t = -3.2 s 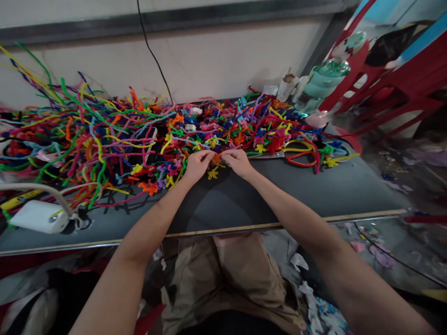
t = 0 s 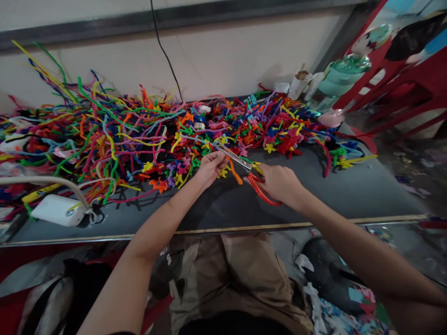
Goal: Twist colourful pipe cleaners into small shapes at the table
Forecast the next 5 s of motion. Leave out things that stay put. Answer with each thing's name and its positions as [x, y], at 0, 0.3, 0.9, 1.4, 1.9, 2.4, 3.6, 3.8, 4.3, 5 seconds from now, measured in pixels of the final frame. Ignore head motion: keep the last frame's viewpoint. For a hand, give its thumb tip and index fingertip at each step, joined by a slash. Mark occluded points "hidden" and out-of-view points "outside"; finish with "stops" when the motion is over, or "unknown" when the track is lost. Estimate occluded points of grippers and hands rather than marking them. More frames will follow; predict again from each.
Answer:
orange pipe cleaner: [233, 168] [234, 162] [235, 158] [234, 161] [223, 155] [226, 154] [224, 150] [225, 152] [227, 161] [227, 165]
red and yellow handled scissors: [253, 171] [273, 157] [300, 162] stops
left hand: [229, 152]/[223, 161] [227, 151]/[224, 157] [226, 153]/[226, 155] [229, 156]/[229, 156] [223, 156]/[224, 157] [225, 154]/[225, 154] [225, 151]/[219, 158] [224, 150]/[224, 153] [226, 156]/[224, 162] [227, 163]/[223, 168]
right hand: [246, 178]/[259, 175] [265, 166]/[278, 167] [270, 164]/[257, 164] [237, 152]/[230, 155] [227, 158]/[226, 159] [234, 147]/[230, 146] [225, 154]/[222, 156] [227, 152]/[225, 156] [225, 161]/[227, 166] [225, 165]/[226, 168]

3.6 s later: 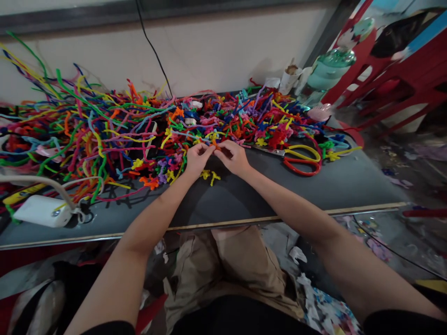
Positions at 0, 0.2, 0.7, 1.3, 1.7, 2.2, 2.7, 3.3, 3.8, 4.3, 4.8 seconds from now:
orange pipe cleaner: [215, 146] [216, 148] [218, 157] [218, 161] [218, 163] [216, 158] [217, 152] [219, 156] [222, 159] [219, 152] [220, 157]
left hand: [216, 147]/[211, 154] [215, 146]/[215, 149] [218, 152]/[215, 158] [219, 159]/[215, 164] [220, 159]/[218, 165] [217, 151]/[218, 157] [216, 151]/[215, 153] [215, 153]/[218, 152] [220, 158]/[221, 158] [214, 149]/[216, 151] [217, 156]/[215, 158]
right hand: [216, 150]/[214, 152] [218, 148]/[217, 153] [217, 157]/[219, 162] [216, 162]/[218, 164] [216, 163]/[216, 165] [214, 159]/[217, 162] [216, 156]/[216, 157] [218, 159]/[218, 160] [221, 162]/[221, 162] [221, 156]/[219, 156] [219, 159]/[219, 161]

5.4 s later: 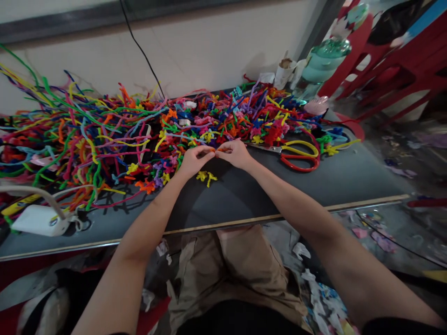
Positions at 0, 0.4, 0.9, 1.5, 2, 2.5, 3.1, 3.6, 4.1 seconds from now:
right hand: [214, 153]/[215, 157] [212, 149]/[214, 154] [216, 146]/[217, 155] [211, 153]/[214, 161] [222, 142]/[218, 139] [218, 149]/[210, 152] [219, 153]/[210, 155] [212, 153]/[213, 152] [216, 150]/[217, 146]

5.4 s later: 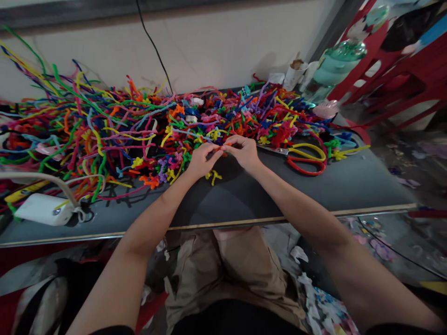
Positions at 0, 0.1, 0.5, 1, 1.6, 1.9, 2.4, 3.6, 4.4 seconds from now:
left hand: [224, 152]/[222, 153] [225, 152]/[222, 158] [225, 151]/[218, 164] [216, 144]/[218, 144] [220, 147]/[219, 150] [218, 150]/[217, 153] [212, 149]/[214, 151] [219, 156]/[212, 160] [215, 147]/[214, 149]
right hand: [220, 147]/[223, 148] [221, 146]/[223, 147] [224, 142]/[220, 144] [223, 143]/[221, 150] [216, 152]/[220, 159] [215, 151]/[221, 158] [214, 151]/[217, 159] [214, 156]/[215, 162] [219, 150]/[218, 153]

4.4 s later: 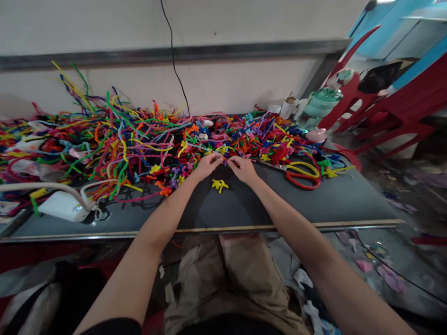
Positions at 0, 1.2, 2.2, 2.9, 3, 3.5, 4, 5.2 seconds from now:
orange pipe cleaner: [226, 161] [220, 157] [231, 153] [233, 166] [232, 166] [227, 157] [228, 161] [226, 158]
right hand: [228, 161]/[226, 163] [222, 159]/[219, 158] [231, 152]/[231, 151] [226, 159]/[222, 153] [226, 158]/[222, 154] [230, 157]/[226, 156] [228, 156]/[226, 160] [228, 160]/[223, 161]

